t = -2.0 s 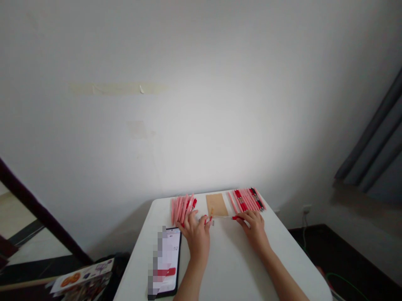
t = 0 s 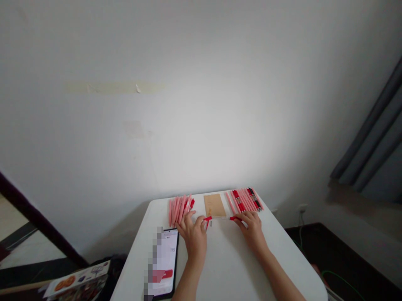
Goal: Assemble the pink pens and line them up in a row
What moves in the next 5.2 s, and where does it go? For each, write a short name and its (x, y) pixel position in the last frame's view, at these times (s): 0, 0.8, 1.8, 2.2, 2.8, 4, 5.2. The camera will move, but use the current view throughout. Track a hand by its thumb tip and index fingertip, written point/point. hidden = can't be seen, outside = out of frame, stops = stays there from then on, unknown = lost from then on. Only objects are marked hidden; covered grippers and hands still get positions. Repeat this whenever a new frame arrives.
red pen grip sleeve: (208, 218) (209, 219) (215, 222) (215, 222) (220, 215) (220, 215) (223, 211)

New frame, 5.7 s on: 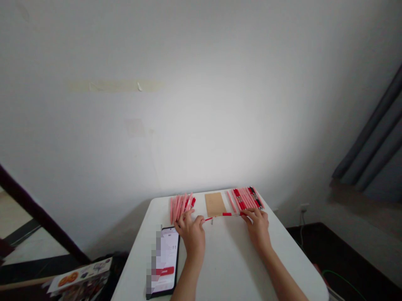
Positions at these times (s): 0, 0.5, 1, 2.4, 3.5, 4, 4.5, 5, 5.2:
clear pink pen barrel with red clip: (237, 214) (231, 219) stops
red pen grip sleeve: (227, 214) (220, 221) (221, 219) stops
left hand: (201, 221)/(204, 220) (211, 222)/(212, 222) (212, 221)/(212, 219) (212, 222)/(213, 217) (210, 223)/(211, 223) (207, 220)/(209, 219) stops
right hand: (245, 213)/(241, 211) (237, 217)/(234, 215) stops

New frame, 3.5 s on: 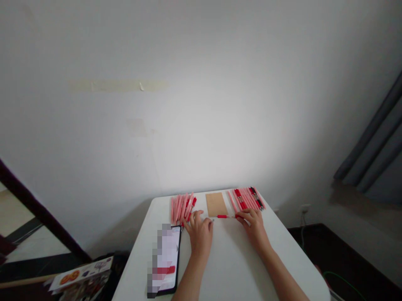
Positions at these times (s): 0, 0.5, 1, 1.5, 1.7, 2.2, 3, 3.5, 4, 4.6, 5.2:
left hand: (210, 223)/(211, 223) (207, 220)/(210, 219) (207, 220)/(209, 219) (207, 219)/(210, 218) (207, 220)/(210, 219) (209, 220)/(212, 219) (211, 221)/(214, 220) (210, 220)/(213, 218) (204, 220)/(208, 217) (196, 221)/(199, 220) (208, 217)/(207, 217)

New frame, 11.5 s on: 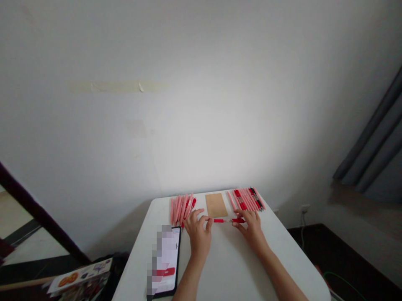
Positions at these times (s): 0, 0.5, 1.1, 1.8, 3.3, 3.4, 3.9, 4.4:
clear pink pen barrel with red clip: (229, 221) (229, 223) (229, 223) (230, 220) (240, 220) stops
red pen grip sleeve: (219, 221) (220, 223) (219, 223) (220, 221) (232, 224) stops
left hand: (211, 219)/(211, 220) (212, 219)/(212, 223) (212, 220)/(211, 224) (213, 220)/(213, 220) (223, 235)/(218, 219) stops
right hand: (234, 221)/(233, 215) (234, 221)/(233, 223) (232, 224)/(232, 223) (234, 222)/(237, 217) (253, 205)/(248, 212) (253, 205)/(247, 212) (252, 206)/(248, 212) (250, 208)/(245, 207)

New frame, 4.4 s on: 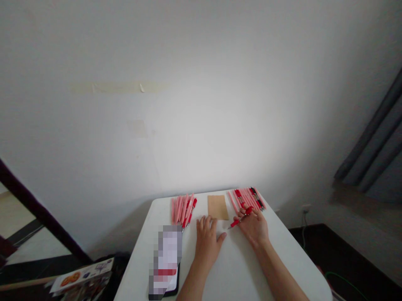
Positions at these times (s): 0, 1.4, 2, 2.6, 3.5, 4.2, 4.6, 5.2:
red pen grip sleeve: (234, 223) (227, 214) (228, 218) (226, 222) (227, 222) (229, 221) (231, 221) (235, 215)
brown paper pad: (218, 207) (222, 220) (224, 221) (227, 224) stops
left hand: (223, 233)/(218, 220) (216, 228)/(218, 226) (220, 233)/(217, 220) stops
right hand: (252, 208)/(246, 207) (233, 215)/(232, 212) (232, 219)/(229, 217) (230, 222)/(228, 221) (230, 222)/(227, 221) (230, 220)/(231, 219) (231, 219)/(232, 219) (238, 215)/(237, 214)

